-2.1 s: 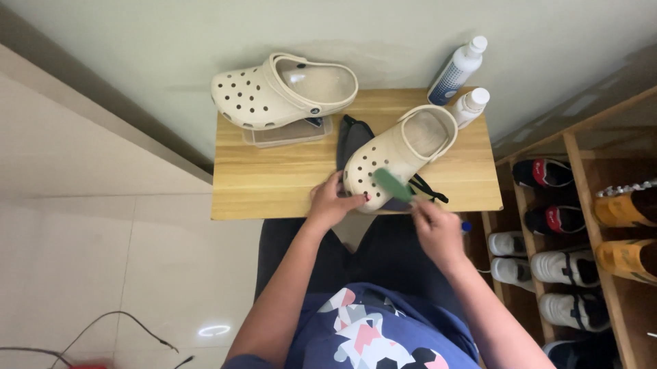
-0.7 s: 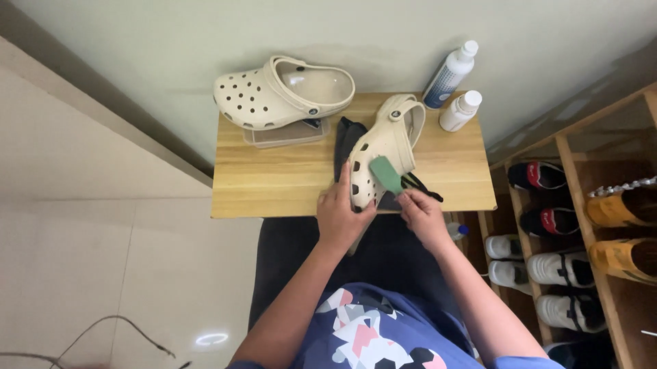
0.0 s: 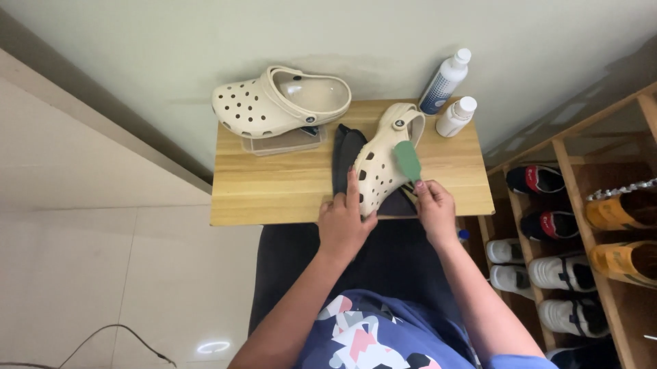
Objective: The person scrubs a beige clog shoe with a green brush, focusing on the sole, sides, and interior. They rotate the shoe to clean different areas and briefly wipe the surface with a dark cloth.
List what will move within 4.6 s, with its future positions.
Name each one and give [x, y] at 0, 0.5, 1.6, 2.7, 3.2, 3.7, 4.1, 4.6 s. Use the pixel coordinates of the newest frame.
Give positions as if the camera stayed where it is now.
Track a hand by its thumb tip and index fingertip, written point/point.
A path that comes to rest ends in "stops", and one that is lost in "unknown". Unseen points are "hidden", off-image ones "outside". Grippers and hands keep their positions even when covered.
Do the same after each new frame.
beige clog shoe: [386, 159] [391, 160] [403, 163] [388, 157] [388, 167] stops
green scrub brush: [410, 165] [416, 164] [412, 179] [412, 172] [404, 170] [422, 164] [399, 181] [403, 173]
left hand: [372, 213]/[352, 171] [373, 216]/[357, 173] [382, 227]/[378, 187] [368, 203]/[355, 183] [368, 217]/[350, 195] stops
right hand: [417, 186]/[411, 195] [418, 187]/[417, 191] [432, 190]/[431, 186] [426, 186]/[423, 187] [417, 182]/[416, 177] [429, 184]/[429, 177] [417, 192]/[416, 187] [421, 187]/[422, 175]

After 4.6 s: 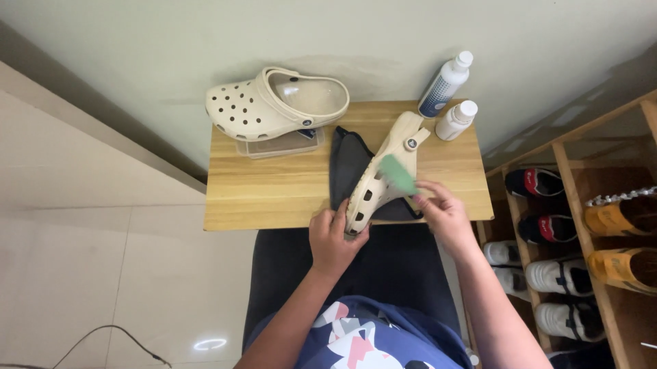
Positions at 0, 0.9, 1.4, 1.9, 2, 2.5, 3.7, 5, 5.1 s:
green scrub brush: [400, 177] [398, 173] [384, 183] [386, 181] [405, 164] [396, 182] [420, 170] [423, 177] [406, 189]
right hand: [418, 192]/[419, 180] [406, 195]/[408, 177] [400, 204]/[396, 183] [401, 198]/[402, 184] [413, 191]/[413, 180] [408, 198]/[410, 185] [422, 198]/[425, 190] [424, 206]/[423, 201] [418, 209]/[417, 200]

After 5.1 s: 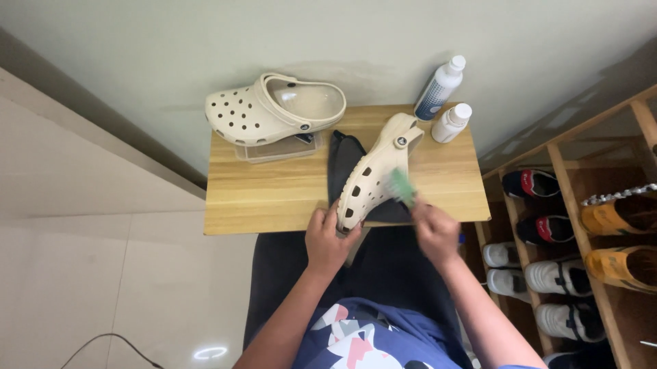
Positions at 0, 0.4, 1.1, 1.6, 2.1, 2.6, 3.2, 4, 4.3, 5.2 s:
green scrub brush: [404, 190] [401, 192] [391, 188] [397, 165] [410, 160] [388, 192] [379, 204] [405, 183] [382, 197] [374, 205]
left hand: [358, 223]/[339, 202] [357, 222]/[338, 202] [362, 223]/[344, 202] [363, 225]/[348, 201] [363, 228]/[348, 203] [362, 226]/[346, 202] [362, 226]/[346, 201] [363, 224]/[343, 201] [360, 218]/[340, 200] [351, 207]/[343, 203]
right hand: [416, 209]/[416, 200] [407, 216]/[407, 212] [404, 209]/[404, 207] [410, 193]/[407, 181] [425, 195]/[420, 186] [408, 215]/[407, 205] [401, 219]/[398, 210] [413, 209]/[411, 198] [403, 217]/[399, 203] [402, 221]/[397, 218]

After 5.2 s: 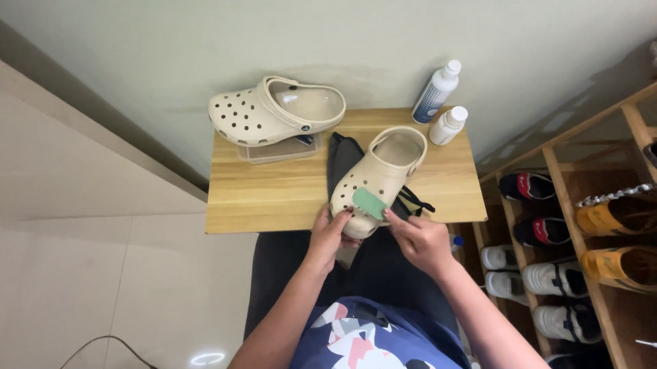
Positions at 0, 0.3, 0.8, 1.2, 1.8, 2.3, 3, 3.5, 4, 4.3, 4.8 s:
beige clog shoe: [378, 179] [375, 174] [370, 171] [367, 166] [366, 179] [367, 176] [361, 168] [365, 173] stops
green scrub brush: [373, 206] [379, 200] [400, 173] [392, 165] [393, 187] [383, 188] [397, 175] [385, 184] [413, 157] [407, 163] [410, 164]
left hand: [351, 207]/[342, 204] [346, 203]/[330, 196] [331, 192]/[324, 185] [360, 220]/[335, 181] [347, 222]/[334, 200] [337, 227]/[333, 198] [331, 221]/[320, 192] [333, 225]/[327, 196] stops
right hand: [401, 221]/[396, 219] [401, 218]/[396, 218] [409, 201]/[407, 187] [401, 198]/[401, 181] [405, 218]/[402, 202] [398, 218]/[393, 204] [399, 210]/[396, 194] [402, 213]/[398, 198] [422, 189]/[421, 174] [422, 193]/[417, 182] [419, 201]/[415, 184]

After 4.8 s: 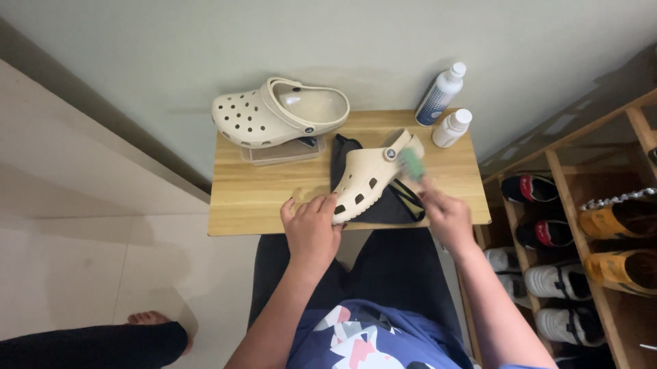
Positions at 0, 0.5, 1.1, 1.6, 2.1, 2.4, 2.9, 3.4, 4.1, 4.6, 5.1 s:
beige clog shoe: [371, 175] [370, 175] [370, 175] [368, 194] [368, 191] stops
green scrub brush: [414, 166] [425, 158] [432, 156] [409, 187] [409, 187] [412, 185] [417, 177] [435, 175] [426, 180] [421, 184] [430, 177]
left hand: [337, 226]/[335, 198] [336, 227]/[334, 198] [335, 226]/[334, 198] [324, 233]/[324, 204] [325, 231]/[324, 203] [324, 231]/[325, 203] stops
right hand: [422, 203]/[418, 185] [429, 191]/[423, 178] [444, 183]/[442, 168] [425, 216]/[420, 200] [426, 218]/[422, 199] [428, 215]/[423, 199] [428, 206]/[423, 195] [436, 209]/[434, 192] stops

